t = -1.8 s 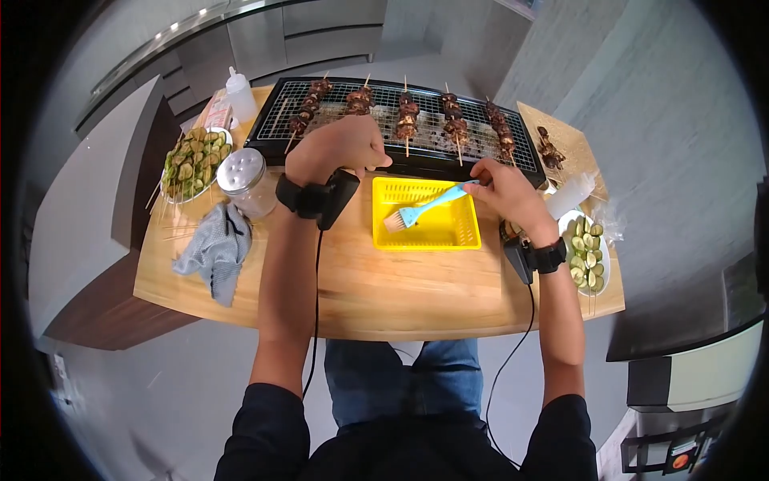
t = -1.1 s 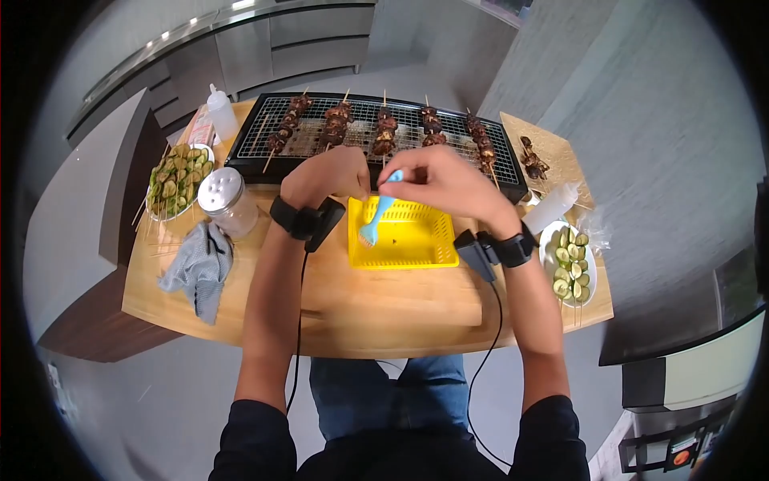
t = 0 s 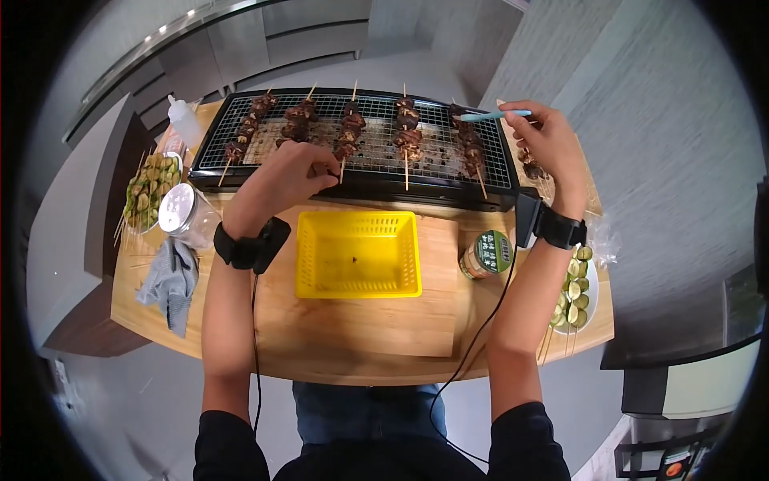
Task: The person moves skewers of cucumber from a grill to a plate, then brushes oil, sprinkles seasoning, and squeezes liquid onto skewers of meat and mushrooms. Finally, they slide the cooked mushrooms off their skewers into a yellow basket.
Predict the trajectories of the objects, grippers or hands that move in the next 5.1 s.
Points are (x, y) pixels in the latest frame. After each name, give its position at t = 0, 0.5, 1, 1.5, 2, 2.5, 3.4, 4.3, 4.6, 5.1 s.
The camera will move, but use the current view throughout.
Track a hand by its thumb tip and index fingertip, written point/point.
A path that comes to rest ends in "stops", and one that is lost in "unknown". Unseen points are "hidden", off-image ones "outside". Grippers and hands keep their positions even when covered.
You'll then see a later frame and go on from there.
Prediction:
light blue basting brush: (490, 115) (502, 126) (483, 95) (430, 105) (435, 112) (445, 133) (365, 99) (366, 110) (359, 131) (371, 116)
left hand: (332, 180)/(332, 170) (325, 205)/(328, 198) (324, 213)/(331, 201) (323, 213)/(331, 202) (333, 205)/(336, 192) (339, 197)/(340, 184) stops
right hand: (509, 114)/(505, 107) (519, 117)/(520, 116) (500, 94)/(496, 91) (448, 108)/(445, 101) (455, 107)/(451, 105) (463, 116)/(463, 121) (384, 100)/(379, 92) (387, 99)/(385, 97) (378, 110)/(379, 111) (392, 100)/(391, 103)

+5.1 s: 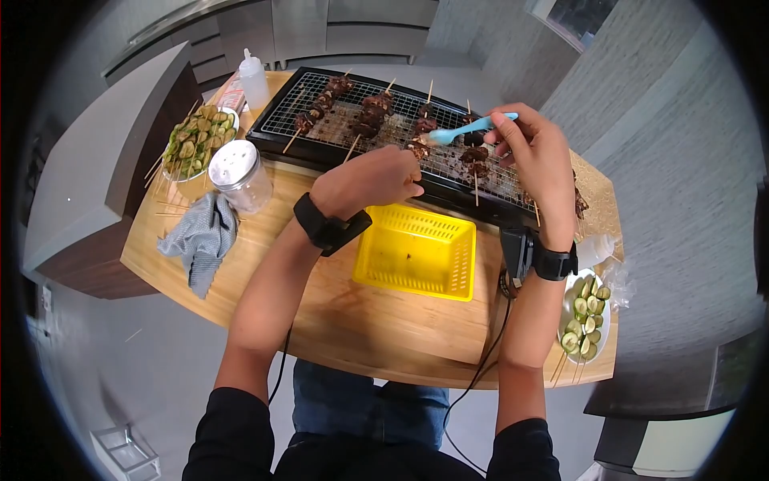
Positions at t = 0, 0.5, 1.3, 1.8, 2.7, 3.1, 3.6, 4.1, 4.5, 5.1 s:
light blue basting brush: (469, 127) (461, 131) (461, 115) (437, 110) (424, 91) (430, 100) (422, 101) (418, 118) (427, 120) (410, 119)
left hand: (417, 192)/(411, 183) (418, 191)/(410, 181) (359, 146)/(351, 140) (342, 156)/(338, 153) (335, 154)/(337, 158) (341, 151)/(331, 162) (340, 153)/(331, 162) (345, 160)/(331, 166) (347, 162)/(332, 173) (344, 164)/(328, 172)
right hand: (494, 119)/(487, 120) (487, 121)/(482, 119) (486, 114)/(481, 109) (467, 117)/(460, 106) (444, 94)/(441, 89) (451, 102)/(451, 93) (456, 103)/(454, 93) (457, 125)/(454, 113) (466, 126)/(461, 112) (453, 126)/(451, 109)

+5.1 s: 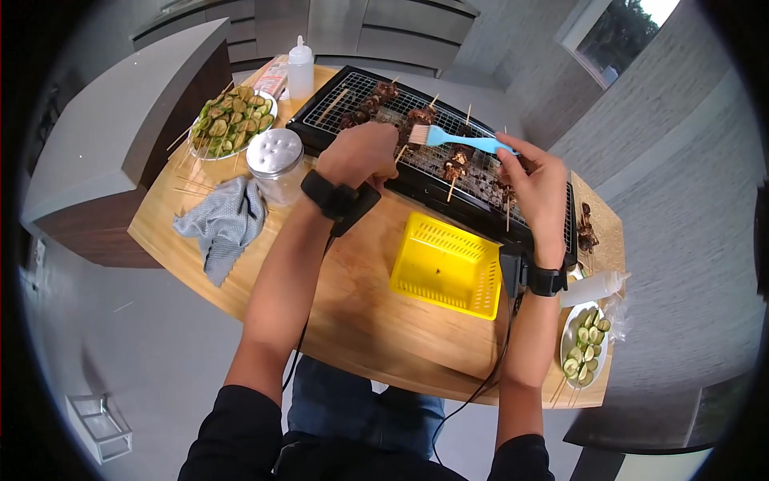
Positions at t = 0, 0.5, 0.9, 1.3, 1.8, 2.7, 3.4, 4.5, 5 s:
light blue basting brush: (464, 141) (465, 140) (472, 138) (460, 142) (457, 142) (455, 90) (437, 90) (404, 90) (400, 95)
left hand: (391, 172)/(375, 177) (392, 171)/(375, 176) (384, 167)/(373, 177) (387, 164)/(378, 171) (388, 163)/(378, 171) (358, 143)/(345, 136) (360, 148)/(338, 136) (360, 136)/(331, 140) (360, 136)/(329, 141)
right hand: (504, 155)/(502, 138) (508, 152)/(505, 136) (515, 147)/(509, 133) (501, 148)/(495, 135) (500, 149)/(496, 134) (493, 88)/(489, 85) (464, 94)/(466, 89) (449, 90)/(443, 82) (448, 97)/(443, 94)

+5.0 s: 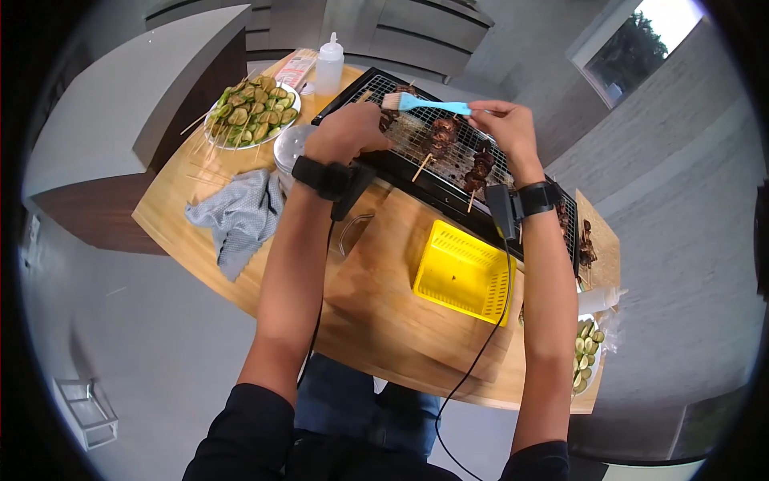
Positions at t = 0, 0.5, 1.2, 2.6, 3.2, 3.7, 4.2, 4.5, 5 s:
light blue basting brush: (430, 105) (436, 111) (427, 114) (545, 179) (527, 183) (548, 177) (542, 177) (537, 177) (538, 172)
left hand: (391, 141)/(360, 143) (387, 139)/(362, 140) (376, 130)/(357, 139) (464, 180)/(457, 177) (477, 215)/(473, 210) (470, 202)/(469, 198) (464, 194)/(467, 192) (465, 197)/(466, 197) (460, 201)/(463, 200)
right hand: (476, 112)/(471, 108) (481, 121)/(478, 116) (471, 118)/(466, 110) (583, 189)/(585, 180) (558, 187)/(562, 177) (576, 186)/(581, 176) (570, 185)/(576, 176) stops

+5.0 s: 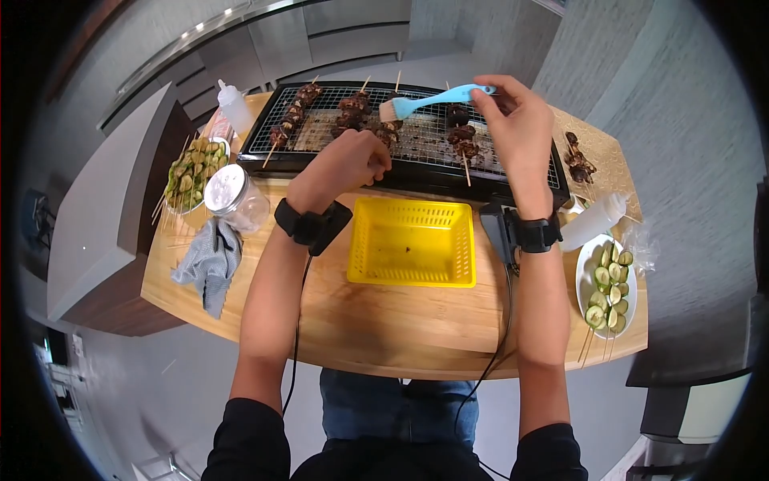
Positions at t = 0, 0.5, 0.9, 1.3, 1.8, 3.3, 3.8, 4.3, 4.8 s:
light blue basting brush: (435, 100) (450, 101) (450, 110) (437, 101) (438, 97) (473, 103) (511, 117) (519, 117) (518, 117)
right hand: (477, 94)/(482, 82) (490, 98)/(494, 88) (488, 102)/(494, 94) (478, 97)/(483, 89) (481, 97)/(480, 91) (508, 95)/(507, 89) (554, 99)/(551, 95) stops

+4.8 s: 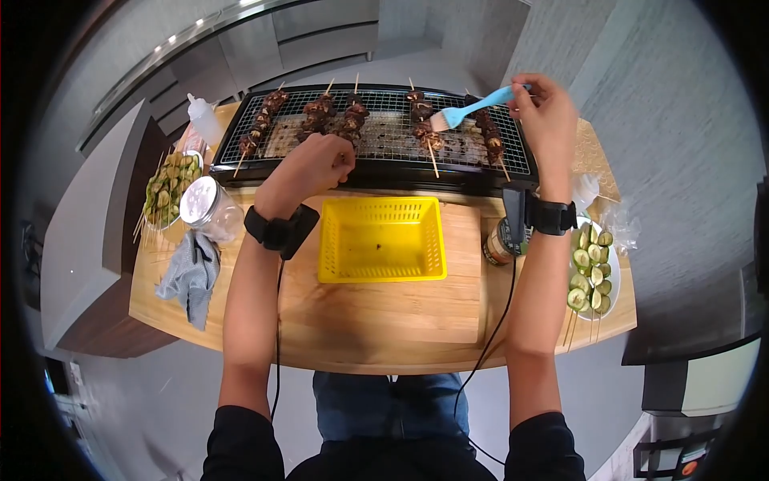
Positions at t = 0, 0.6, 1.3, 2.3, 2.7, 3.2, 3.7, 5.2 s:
light blue basting brush: (478, 106) (470, 100) (471, 97) (466, 98) (465, 96) (438, 87) stops
grilled meat skewer: (353, 119) (358, 121) (356, 118) (373, 122) (371, 121) (367, 121) (371, 123) (362, 123)
left hand: (346, 170)/(347, 166) (353, 164)/(356, 161) (352, 161)/(352, 159) (371, 163)/(372, 166) (365, 168)/(367, 166) (352, 157)/(354, 158) (355, 158)/(351, 169) (356, 155)/(354, 171)
right hand: (514, 86)/(511, 83) (509, 80)/(506, 77) (509, 81)/(507, 76) (504, 81)/(502, 76) (503, 80)/(502, 76) (475, 81)/(473, 74) stops

